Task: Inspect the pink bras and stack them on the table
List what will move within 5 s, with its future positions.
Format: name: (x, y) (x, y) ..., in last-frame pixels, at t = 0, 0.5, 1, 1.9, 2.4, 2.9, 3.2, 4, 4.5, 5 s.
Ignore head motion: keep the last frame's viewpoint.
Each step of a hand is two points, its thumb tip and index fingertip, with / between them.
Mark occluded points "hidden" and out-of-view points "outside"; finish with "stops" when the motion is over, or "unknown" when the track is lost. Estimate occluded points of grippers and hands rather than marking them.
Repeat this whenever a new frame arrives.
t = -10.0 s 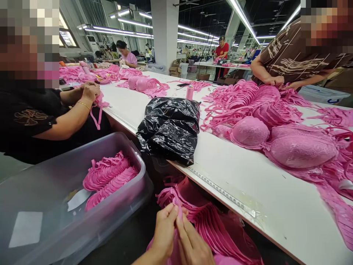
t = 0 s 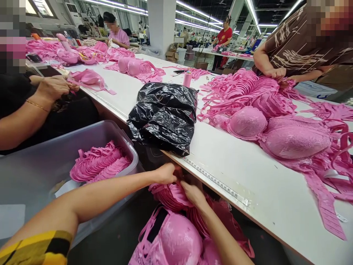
pink bra with smooth lining: (178, 188) (187, 194) (193, 207) (192, 201) (196, 204) (202, 209) (199, 207) (203, 211) (216, 222) (209, 224)
left hand: (176, 181)/(183, 177) (179, 188)/(178, 185) (182, 203)/(181, 202) (184, 202)/(186, 201) (196, 206)/(191, 206) (191, 216)/(201, 211) (196, 206)/(196, 207) (205, 210)/(202, 208) (210, 219)/(205, 217) (205, 223)/(208, 225)

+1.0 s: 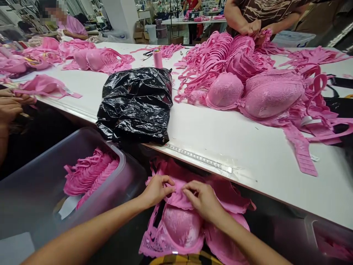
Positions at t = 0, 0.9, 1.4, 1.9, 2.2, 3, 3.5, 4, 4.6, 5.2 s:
pink bra with smooth lining: (185, 190) (185, 185) (187, 187) (192, 190) (190, 189) (194, 192) (206, 198) (202, 201) (204, 201) (206, 202)
left hand: (175, 190)/(174, 188) (177, 188)/(179, 186) (186, 189)/(183, 190) (183, 200)/(190, 193) (187, 189)/(188, 189) (195, 190)/(193, 189) (201, 197)/(196, 196) (198, 201)/(199, 203) (196, 203)/(196, 203) (203, 209)/(199, 201)
right hand: (184, 191)/(179, 195) (183, 188)/(183, 194) (188, 191)/(190, 198) (191, 187)/(194, 195) (188, 189)/(192, 196) (197, 195)/(196, 193) (193, 213)/(181, 209) (200, 201)/(200, 208) (201, 203)/(201, 211) (203, 207)/(203, 214)

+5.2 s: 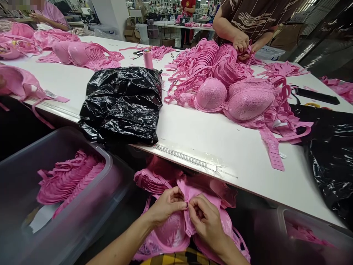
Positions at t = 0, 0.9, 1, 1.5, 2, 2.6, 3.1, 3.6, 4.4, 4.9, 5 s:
pink bra with smooth lining: (193, 200) (202, 200) (201, 200) (198, 206) (202, 207) (199, 211) (199, 214) (201, 219) (194, 216) (199, 213) (199, 208)
left hand: (190, 207)/(187, 200) (192, 199)/(187, 197) (192, 198)/(187, 195) (191, 200)/(192, 186) (191, 199)/(191, 185) (190, 204)/(192, 196) (190, 207)/(188, 196) (199, 218)/(197, 198) (187, 212)/(182, 191) (190, 208)/(190, 191) (190, 210)/(192, 192)
right hand: (191, 205)/(191, 213) (189, 204)/(185, 211) (194, 205)/(190, 211) (208, 196)/(204, 190) (212, 193)/(210, 196) (209, 211)/(207, 202) (209, 217)/(202, 198) (208, 204)/(206, 203) (213, 209)/(208, 214) (209, 203)/(210, 207) (208, 201)/(207, 201)

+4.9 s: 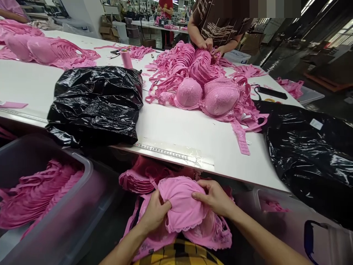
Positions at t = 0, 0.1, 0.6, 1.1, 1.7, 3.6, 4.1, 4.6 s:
pink bra with smooth lining: (183, 203) (183, 198) (176, 199) (181, 193) (176, 192) (177, 196) stops
left hand: (175, 200)/(175, 185) (175, 202)/(177, 185) (166, 208)/(170, 190) (155, 194)/(155, 193) (158, 191)/(156, 193) unknown
right hand: (192, 192)/(194, 196) (191, 191)/(191, 191) (193, 199)/(183, 189) (190, 190)/(190, 192) (184, 196)/(183, 192) unknown

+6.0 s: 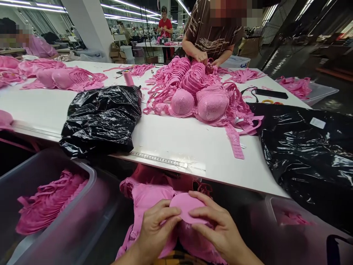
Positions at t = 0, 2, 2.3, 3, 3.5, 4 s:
pink bra with smooth lining: (165, 202) (165, 202) (165, 202) (174, 208) stops
pink oval bra pad: (188, 208) (188, 230) (187, 237) (205, 223) hidden hidden
left hand: (178, 215)/(184, 214) (182, 237)/(190, 224) (187, 236)/(186, 241) (203, 220)/(204, 217) (203, 218)/(203, 219) (202, 213)/(204, 220)
right hand: (194, 223)/(189, 216) (192, 226)/(187, 229) (193, 238)/(186, 235) (226, 223)/(217, 225) (228, 230)/(217, 227) (226, 228)/(217, 225)

